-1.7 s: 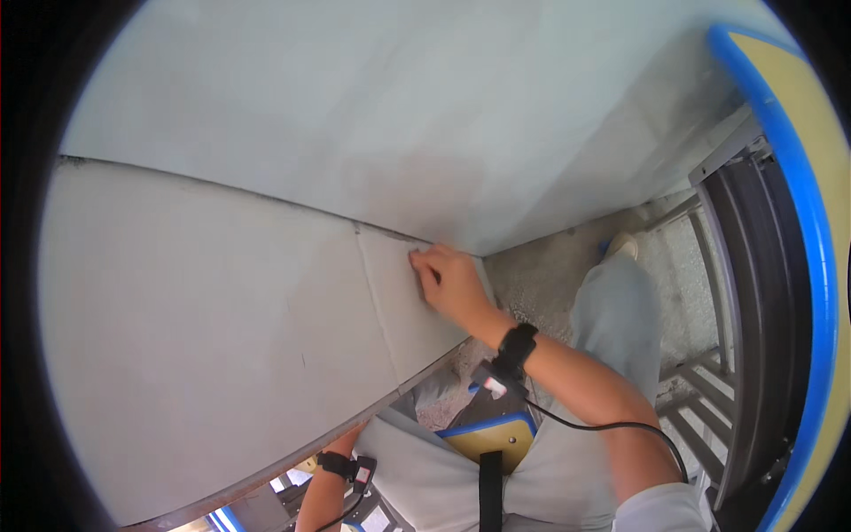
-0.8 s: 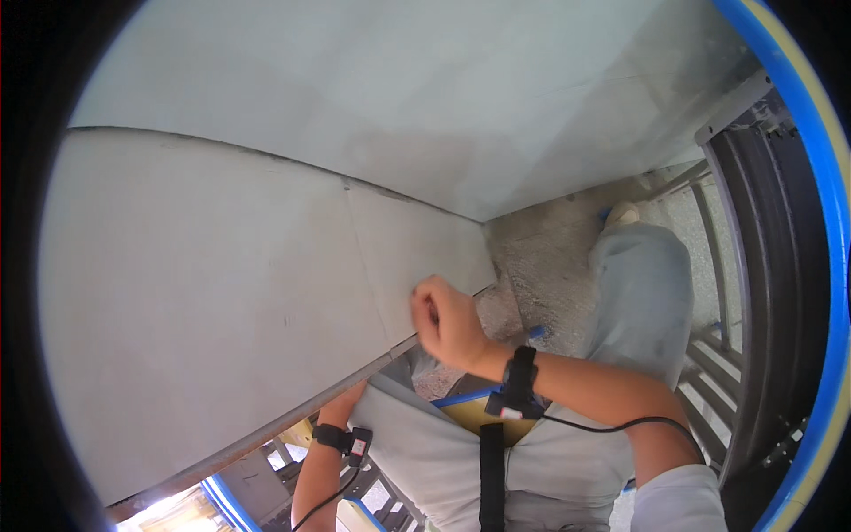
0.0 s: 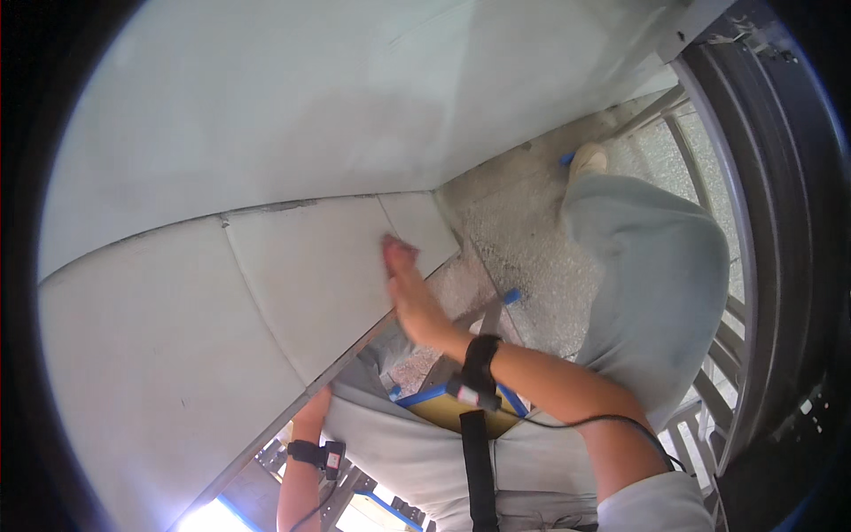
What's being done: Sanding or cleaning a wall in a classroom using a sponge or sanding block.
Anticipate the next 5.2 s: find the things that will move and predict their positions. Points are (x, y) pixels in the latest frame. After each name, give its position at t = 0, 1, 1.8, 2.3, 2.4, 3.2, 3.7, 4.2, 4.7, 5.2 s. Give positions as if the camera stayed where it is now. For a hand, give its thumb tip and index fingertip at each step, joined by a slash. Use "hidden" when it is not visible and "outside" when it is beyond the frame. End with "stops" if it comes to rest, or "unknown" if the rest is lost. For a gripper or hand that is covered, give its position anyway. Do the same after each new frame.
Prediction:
small maroon scouring pad: (399, 251) (414, 284) (377, 281) (396, 215) (392, 210) (354, 212) (359, 198) (396, 216) (386, 210) (382, 213)
left hand: (325, 370)/(315, 358) (327, 369)/(315, 357) (327, 372)/(315, 360) (327, 385)/(315, 373) (324, 382)/(314, 371) (320, 380)/(315, 370) (322, 390)/(314, 377) (327, 382)/(316, 372) stops
right hand: (394, 283)/(394, 248) (419, 326)/(411, 287) (402, 313)/(376, 285) (401, 237)/(396, 211) (398, 236)/(395, 210) (372, 226)/(350, 204) (388, 225)/(361, 202) (398, 221)/(395, 211) (372, 205)/(373, 198) (369, 208)/(368, 201)

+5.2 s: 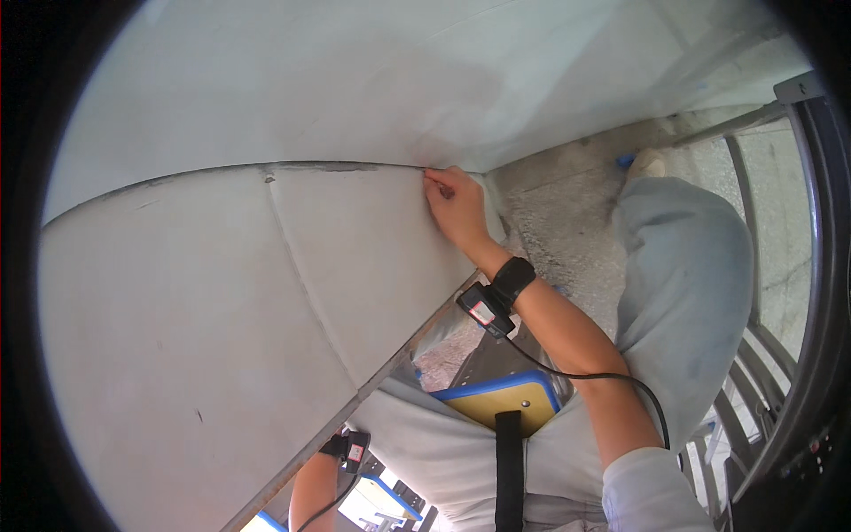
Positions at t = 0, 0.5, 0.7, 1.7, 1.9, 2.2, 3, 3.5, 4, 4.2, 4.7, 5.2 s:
small maroon scouring pad: (443, 189) (441, 189) (377, 167) (136, 274) (130, 269) (171, 347) (177, 350) (158, 385) (169, 365) (167, 368) (159, 392) (177, 245)
left hand: (350, 361)/(342, 346) (356, 351)/(348, 336) (358, 338)/(356, 330) (347, 328)/(347, 325) (332, 335)/(332, 334) (322, 337)/(321, 338) (321, 341)/(318, 341) (326, 344)/(323, 345) (331, 337)/(319, 335) (332, 337)/(310, 326) (333, 341)/(316, 332) (323, 337)/(320, 340)
right hand: (430, 182)/(428, 173) (445, 205)/(442, 195) (399, 200)/(384, 168) (187, 283)/(145, 284) (176, 295)/(135, 284) (218, 360)/(172, 345) (202, 360)/(172, 348) (201, 389)/(166, 393) (208, 387)/(182, 380) (205, 398)/(173, 396) (202, 426)/(174, 418) (210, 301)/(176, 237)

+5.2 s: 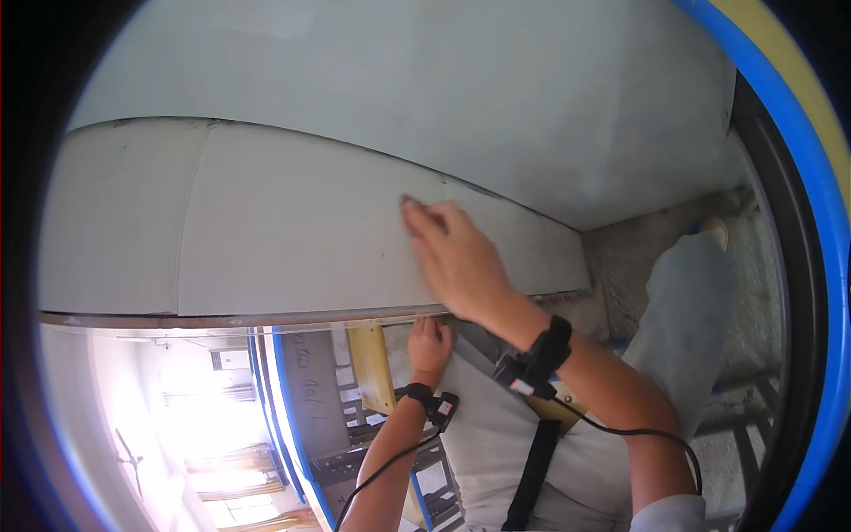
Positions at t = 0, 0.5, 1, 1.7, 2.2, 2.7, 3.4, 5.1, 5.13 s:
small maroon scouring pad: (411, 209) (386, 163) (392, 168) (371, 177) (405, 152) (379, 167) (357, 169) (408, 179) (399, 172)
left hand: (442, 325)/(438, 327) (449, 327)/(446, 325) (450, 328)/(447, 327) (443, 337)/(440, 337) (458, 336)/(455, 330) (452, 332)/(449, 332) (443, 344)/(437, 340) (451, 330)/(446, 333) (452, 329)/(447, 333)
right hand: (419, 245)/(412, 204) (405, 183)/(391, 166) (412, 187)/(390, 171) (397, 195)/(379, 175) (432, 168)/(412, 150) (405, 185)/(382, 163) (393, 192)/(370, 169) (428, 190)/(405, 172) (424, 187)/(400, 168)

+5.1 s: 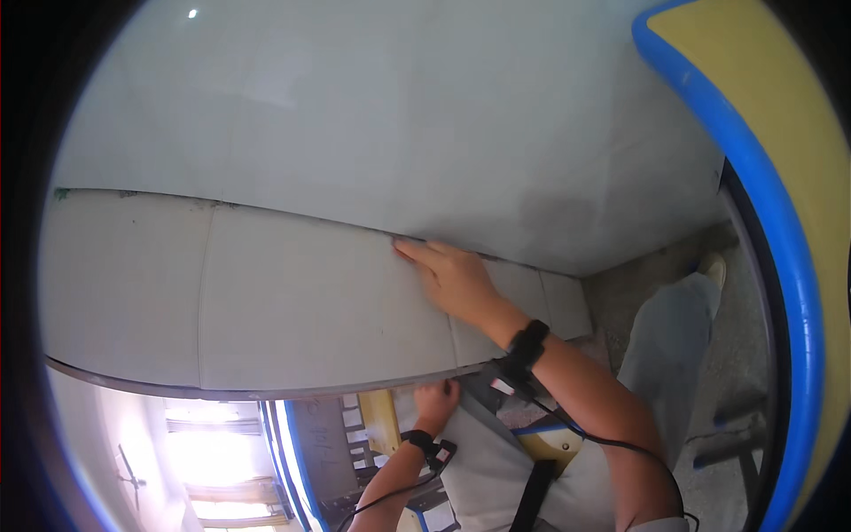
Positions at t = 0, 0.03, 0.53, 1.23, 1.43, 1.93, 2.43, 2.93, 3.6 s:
small maroon scouring pad: (400, 247) (391, 241) (387, 250) (365, 329) (392, 320) (381, 273) (334, 252) (394, 266) (466, 297)
left hand: (453, 378)/(449, 382) (454, 378)/(449, 381) (455, 376)/(451, 379) (458, 373)/(452, 372) (456, 377)/(450, 376) (458, 379)/(454, 377) (463, 380)/(458, 380) (471, 370)/(465, 374) (470, 420)/(470, 411)
right hand: (419, 258)/(397, 241) (415, 255)/(392, 237) (420, 263)/(390, 246) (388, 350)/(362, 318) (412, 336)/(389, 312) (402, 290)/(382, 267) (352, 263)/(334, 247) (405, 279)/(396, 261) (475, 310)/(469, 294)

